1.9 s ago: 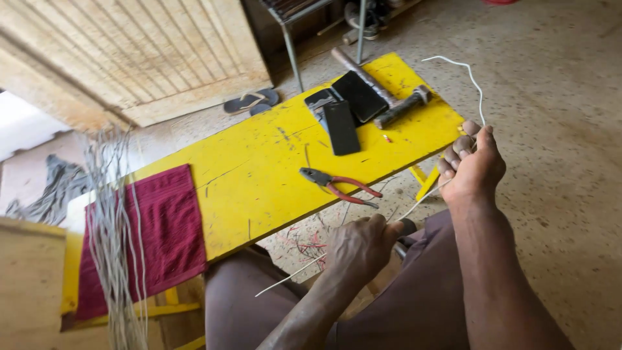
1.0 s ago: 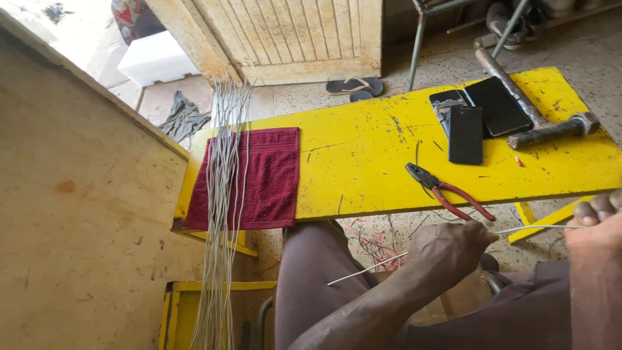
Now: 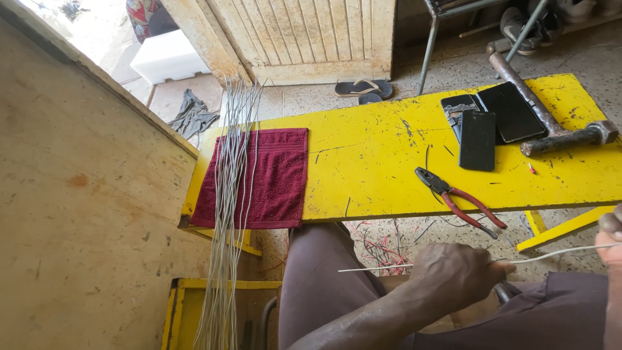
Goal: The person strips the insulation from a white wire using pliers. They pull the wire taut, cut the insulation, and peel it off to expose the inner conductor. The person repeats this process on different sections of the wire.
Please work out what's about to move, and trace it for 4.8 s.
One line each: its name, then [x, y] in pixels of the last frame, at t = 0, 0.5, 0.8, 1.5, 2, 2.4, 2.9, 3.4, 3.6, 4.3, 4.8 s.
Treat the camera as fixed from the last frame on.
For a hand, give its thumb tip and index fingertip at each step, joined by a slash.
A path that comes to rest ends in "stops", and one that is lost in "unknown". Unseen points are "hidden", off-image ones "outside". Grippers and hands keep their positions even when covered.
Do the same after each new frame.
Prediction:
thin white wire: [573, 249] outside outside [591, 230] [597, 223] [590, 234] [573, 241] [560, 237] [570, 240] [577, 242] [563, 229]
left hand: [514, 265]/[468, 285] [503, 255]/[510, 258] [523, 274]/[530, 291] [506, 276]/[525, 296] [507, 280]/[524, 294] [501, 267]/[508, 279] [522, 276]/[542, 276] [531, 246]/[515, 287] [546, 245]/[510, 282] [562, 273]/[529, 289] [516, 244]/[483, 256]
right hand: outside outside outside outside outside/[620, 215] outside outside/[610, 208] [620, 169]/[598, 199] outside/[610, 196] outside/[612, 191] outside

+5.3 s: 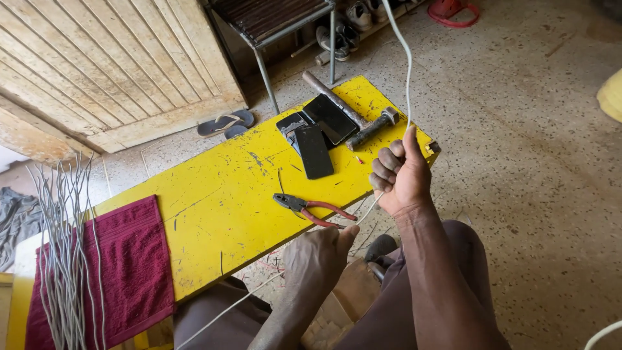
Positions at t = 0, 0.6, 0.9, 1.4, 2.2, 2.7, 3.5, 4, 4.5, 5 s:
thin white wire: [367, 212] [364, 221] [352, 218] [349, 228] [362, 229] [368, 240] [372, 243] [364, 242] [372, 252] [359, 240]
left hand: [356, 225]/[332, 257] [351, 243]/[324, 272] [348, 238]/[329, 232] [342, 242]/[331, 263] [350, 244]/[359, 232] [361, 254]/[365, 270] [369, 253]/[359, 274] [364, 252]/[379, 230] [371, 266]/[382, 236] [362, 250]/[366, 229]
right hand: [414, 128]/[400, 153] [410, 136]/[400, 171] [420, 140]/[404, 175] [405, 143]/[399, 155] [411, 142]/[403, 174] [400, 143]/[398, 174] [401, 134]/[386, 154] [451, 141]/[426, 170] [415, 147]/[410, 172] [409, 145]/[398, 171]

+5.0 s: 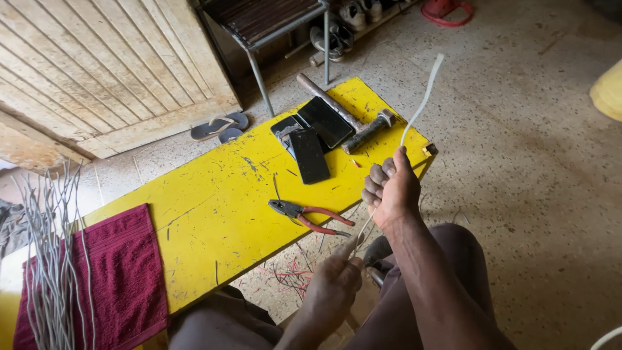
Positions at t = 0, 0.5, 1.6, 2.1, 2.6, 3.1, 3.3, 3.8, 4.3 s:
thin white wire: [356, 246] [366, 256] [382, 249] [365, 242] [373, 247] [366, 236] [365, 236] [361, 236] [378, 242]
left hand: [359, 257]/[362, 234] [365, 275]/[368, 245] [374, 254]/[389, 289] [370, 251]/[389, 257] [378, 256]/[395, 240] [369, 244]/[387, 253] [366, 243]/[386, 250] [362, 246]/[371, 229] [376, 274]/[376, 245]
right hand: [405, 148]/[394, 175] [382, 150]/[381, 179] [432, 131]/[412, 160] [423, 140]/[399, 167] [411, 143]/[397, 167] [436, 143]/[410, 168] [451, 147]/[417, 172] [426, 144]/[403, 154] [406, 143]/[400, 169]

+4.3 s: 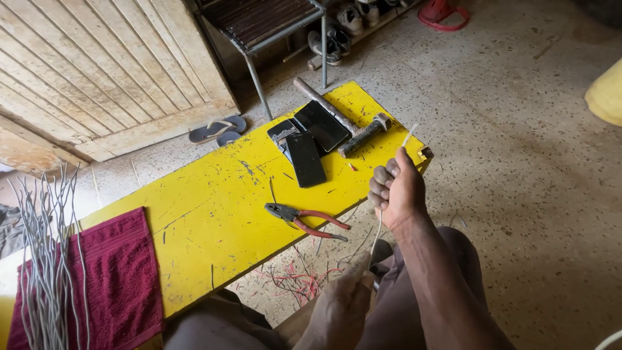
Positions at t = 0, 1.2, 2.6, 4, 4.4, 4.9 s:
thin white wire: [373, 247] [362, 243] [360, 262] [371, 235] stops
left hand: [371, 279]/[371, 250] [363, 256]/[376, 261] [367, 278]/[373, 286] [371, 241]/[353, 279] [370, 243]/[352, 277] [373, 248]/[357, 283]
right hand: [401, 148]/[395, 174] [373, 155]/[369, 171] [355, 166]/[366, 185] [387, 160]/[386, 181] [413, 167]/[396, 187] [407, 149]/[396, 174]

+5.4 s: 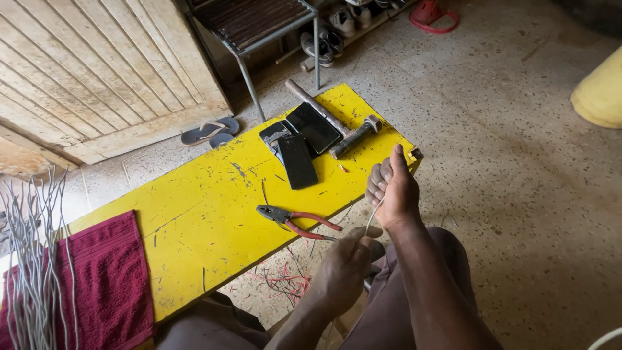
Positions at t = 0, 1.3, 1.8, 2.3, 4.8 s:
thin white wire: [368, 226] [325, 230] [327, 232] [329, 234] [344, 240]
left hand: [369, 237]/[386, 240] [321, 250]/[323, 234] [317, 269]/[313, 235] [313, 275]/[317, 239] [341, 277]/[357, 268]
right hand: [402, 146]/[391, 180] [350, 164]/[338, 203] [344, 171]/[340, 211] [348, 171]/[343, 207] [370, 161]/[351, 201]

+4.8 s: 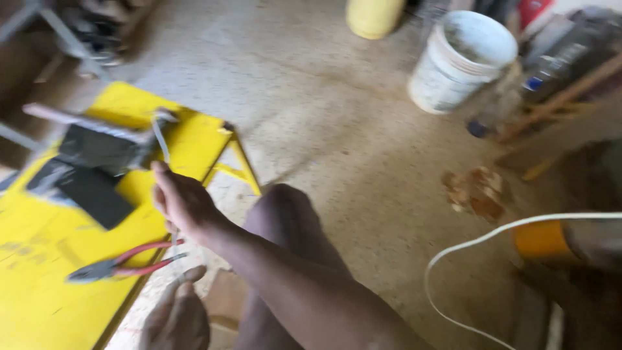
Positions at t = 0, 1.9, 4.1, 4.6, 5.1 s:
thin white wire: [176, 255] [66, 340] outside outside outside
left hand: [194, 291]/[209, 270] outside outside outside outside
right hand: [157, 161]/[163, 212] [90, 244]/[91, 234] unknown

